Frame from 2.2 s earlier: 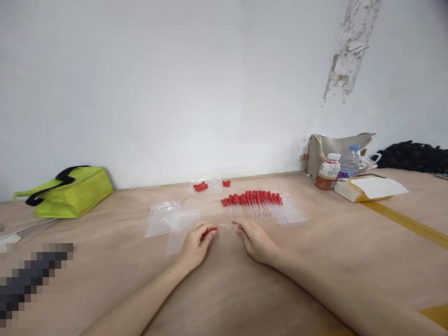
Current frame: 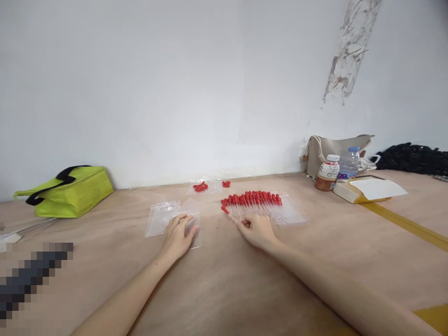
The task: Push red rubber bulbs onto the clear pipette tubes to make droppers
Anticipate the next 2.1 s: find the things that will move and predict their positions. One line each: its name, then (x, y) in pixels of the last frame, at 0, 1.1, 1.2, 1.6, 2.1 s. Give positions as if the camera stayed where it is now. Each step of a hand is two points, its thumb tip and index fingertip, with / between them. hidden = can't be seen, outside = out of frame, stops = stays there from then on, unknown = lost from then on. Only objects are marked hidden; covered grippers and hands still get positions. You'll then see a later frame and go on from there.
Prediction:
clear dropper with red bulb: (230, 217) (225, 209) stops
small clear zip bag: (188, 231) (183, 232) (182, 233) (193, 221) (178, 219)
left hand: (197, 226)/(195, 217) (175, 222)/(169, 218) (174, 222)/(169, 217) (178, 215)/(179, 209) (164, 214)/(164, 209)
right hand: (239, 222)/(242, 230) (228, 208)/(232, 213) (229, 210)/(232, 215) (241, 233)/(244, 236) (242, 234)/(245, 239)

